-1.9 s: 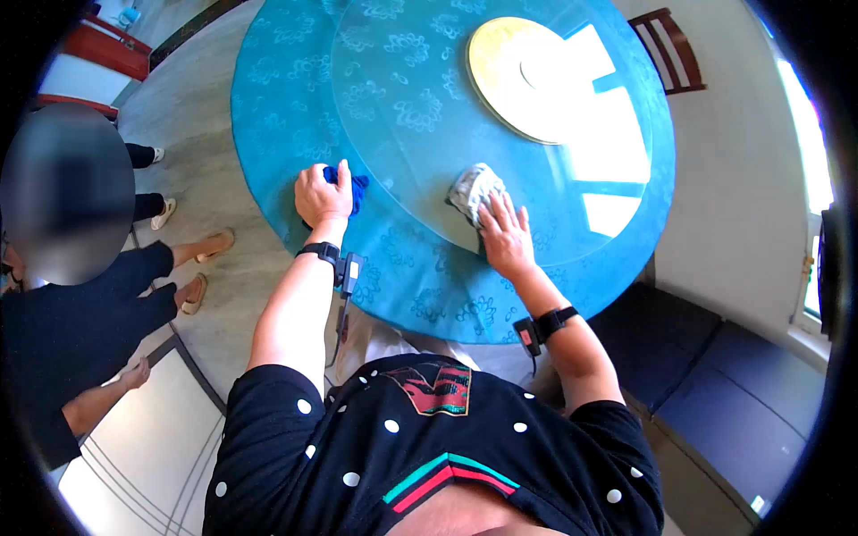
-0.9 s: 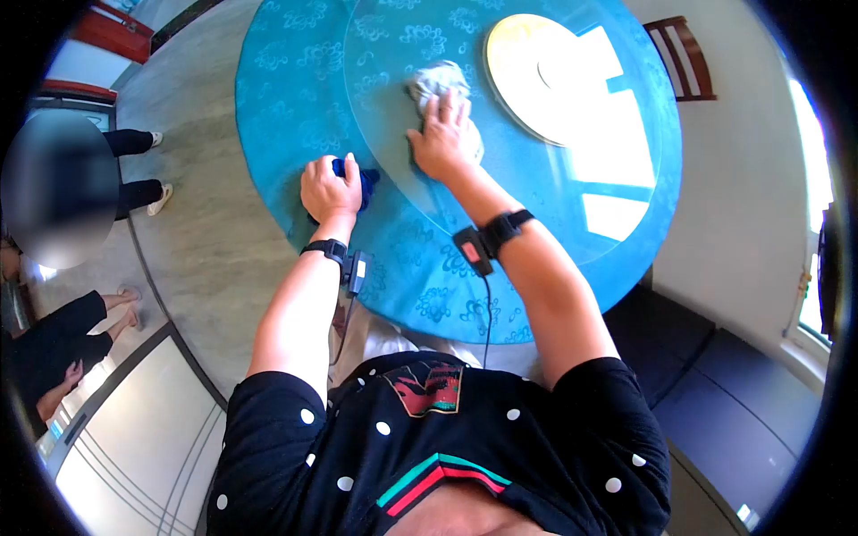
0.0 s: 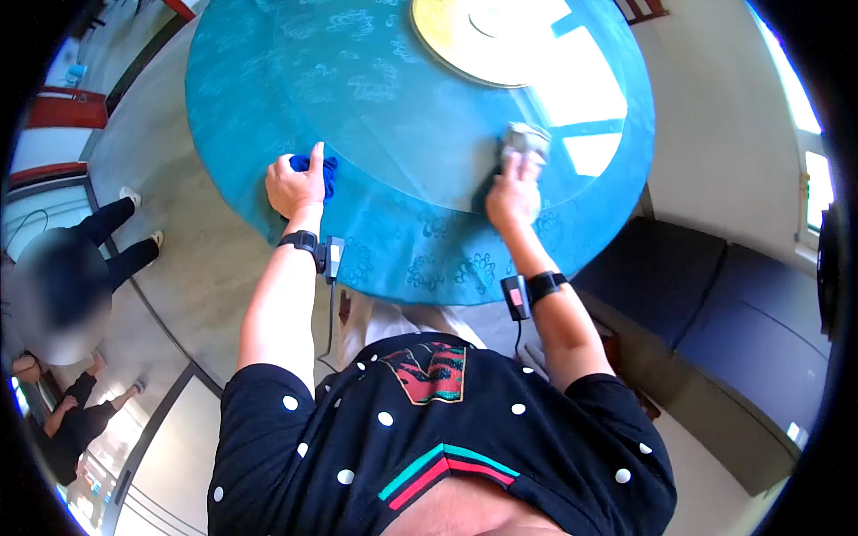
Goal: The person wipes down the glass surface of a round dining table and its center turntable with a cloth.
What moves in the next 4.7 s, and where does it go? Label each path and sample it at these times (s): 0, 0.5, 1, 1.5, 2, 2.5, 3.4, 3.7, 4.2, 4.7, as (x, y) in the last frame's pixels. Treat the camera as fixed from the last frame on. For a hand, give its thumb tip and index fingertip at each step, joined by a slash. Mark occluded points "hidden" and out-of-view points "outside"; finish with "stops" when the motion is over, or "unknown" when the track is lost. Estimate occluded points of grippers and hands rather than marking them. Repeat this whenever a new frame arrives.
light grey cloth: (524, 145) (417, 169) (569, 128) (363, 159) (584, 125) (523, 17) (415, 181) (462, 156) (470, 87) (536, 110)
left hand: (322, 146)/(293, 160) (315, 146)/(292, 161) (307, 148)/(292, 160) (306, 150)/(293, 161) (304, 152)/(293, 162) (300, 155)/(290, 163) stops
right hand: (497, 181)/(514, 155) (452, 209)/(431, 185) (553, 149)/(562, 129) (397, 184)/(365, 166) (571, 147)/(583, 124) (518, 37)/(521, 18) (449, 180)/(431, 177) (492, 111)/(473, 107) (456, 101)/(461, 71) (521, 115)/(537, 91)

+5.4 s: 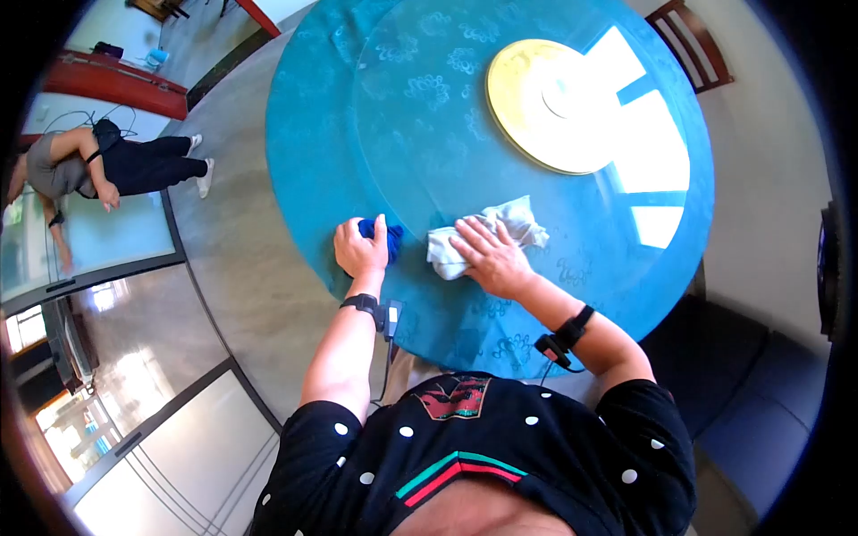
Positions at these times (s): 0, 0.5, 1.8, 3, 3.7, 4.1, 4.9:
light grey cloth: (480, 234) (648, 278) (568, 306) (568, 309) (515, 328) (615, 264) (474, 231)
dark blue cloth: (386, 240) (389, 241) (372, 253) (407, 246) (421, 300) (367, 278) (369, 277)
left hand: (381, 217)/(363, 223) (382, 216)/(365, 221) (367, 230)/(358, 227) (419, 204)/(424, 213) (440, 270)/(441, 268) (377, 273)/(356, 251) (379, 265)/(357, 251)
right hand: (470, 268)/(459, 233) (643, 275)/(649, 278) (580, 308)/(583, 298) (586, 302)/(584, 293) (531, 326)/(528, 313) (592, 268)/(607, 263) (484, 260)/(469, 231)

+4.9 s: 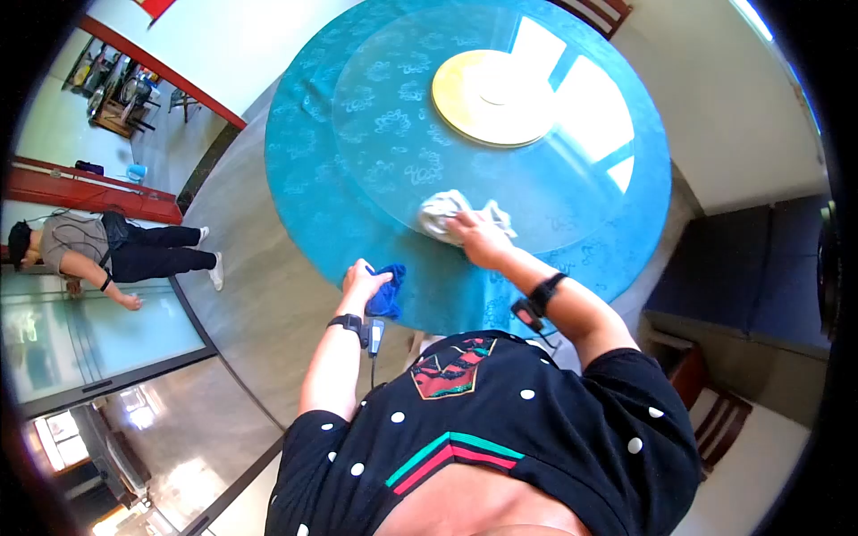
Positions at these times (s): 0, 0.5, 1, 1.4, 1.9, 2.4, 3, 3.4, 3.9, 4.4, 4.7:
light grey cloth: (456, 217) (559, 156) (457, 208) (582, 160) (451, 219) (576, 167) (547, 216) (545, 161) (473, 197) (536, 142) (425, 195)
right hand: (473, 237)/(451, 218) (540, 161)/(551, 143) (470, 239)/(458, 213) (561, 171)/(577, 158) (461, 250)/(453, 223) (558, 174)/(566, 159) (545, 243)/(545, 218) (526, 171)/(537, 152) (477, 226)/(472, 198) (518, 153)/(530, 136) (426, 226)/(417, 199)

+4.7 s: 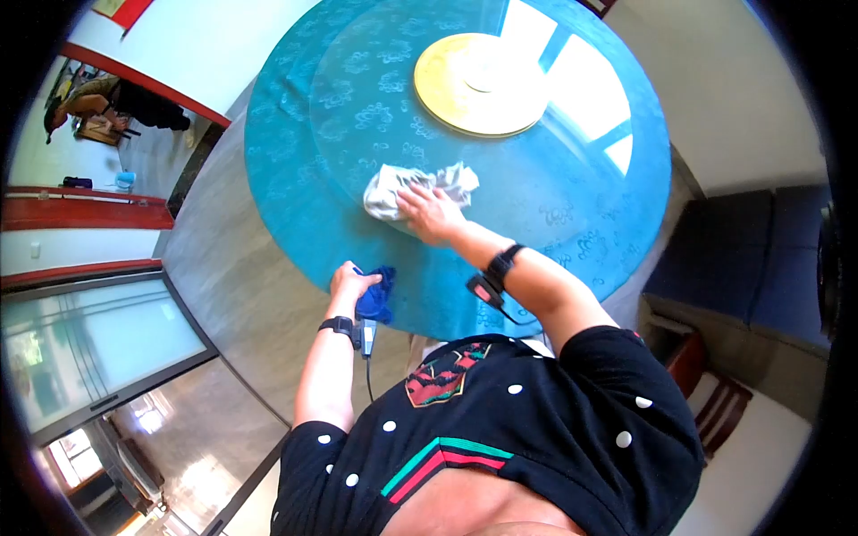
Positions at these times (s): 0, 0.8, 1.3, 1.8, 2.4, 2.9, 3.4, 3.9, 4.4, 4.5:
light grey cloth: (413, 190) (465, 160) (540, 206) (529, 186) (510, 151) (412, 196) (572, 151) (424, 216) (574, 152) (554, 133)
right hand: (416, 223)/(406, 195) (456, 191)/(459, 163) (530, 232)/(537, 207) (504, 208)/(526, 181) (483, 169)/(506, 145) (411, 231)/(404, 200) (551, 162)/(568, 145) (426, 252)/(418, 221) (549, 158)/(571, 147) (529, 141)/(551, 131)

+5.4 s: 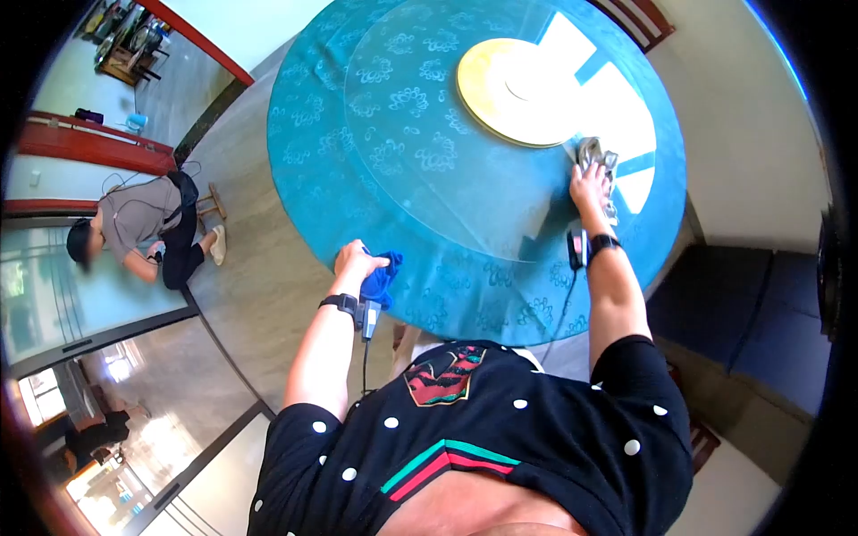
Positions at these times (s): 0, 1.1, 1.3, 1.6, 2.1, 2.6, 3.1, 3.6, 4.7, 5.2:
light grey cloth: (595, 165) (570, 131) (470, 144) (495, 212) (585, 130) (441, 181) (585, 152) (464, 100) (491, 180) (595, 241)
right hand: (572, 167)/(593, 162) (549, 140)/(567, 129) (456, 177)/(467, 146) (494, 243)/(495, 211) (561, 133)/(583, 126) (436, 219)/(431, 187) (568, 167)/(585, 151) (447, 125)/(458, 100) (477, 214)/(486, 183) (593, 272)/(593, 253)

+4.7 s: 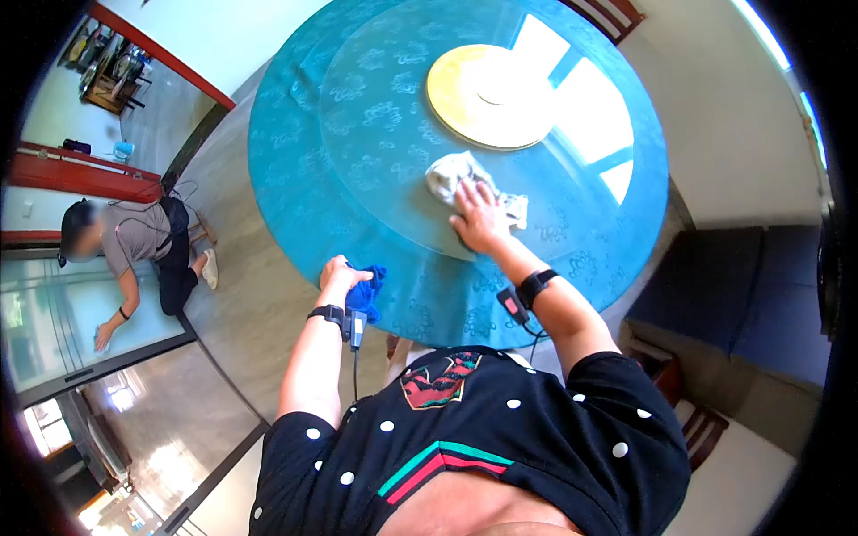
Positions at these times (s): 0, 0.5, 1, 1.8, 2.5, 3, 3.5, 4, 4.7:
light grey cloth: (468, 185) (577, 235) (555, 270) (542, 293) (384, 271) (389, 304) (343, 255) (325, 223) (452, 299)
dark blue cloth: (365, 291) (367, 287) (369, 287) (354, 310) (356, 314) (318, 420) (349, 441) (339, 428) (322, 406)
left hand: (370, 277)/(348, 271) (369, 274)/(351, 268) (373, 272)/(355, 267) (362, 303)/(347, 289) (357, 312)/(349, 297) (321, 407)/(318, 406) (345, 432)/(339, 428) (384, 463)/(386, 463) (295, 396)/(311, 397)
right hand: (457, 219)/(463, 188) (578, 265)/(576, 247) (539, 297)/(544, 278) (545, 315)/(557, 293) (402, 297)/(392, 276) (416, 322)/(398, 310) (363, 247)/(351, 232) (341, 240)/(322, 228) (463, 304)/(445, 288)

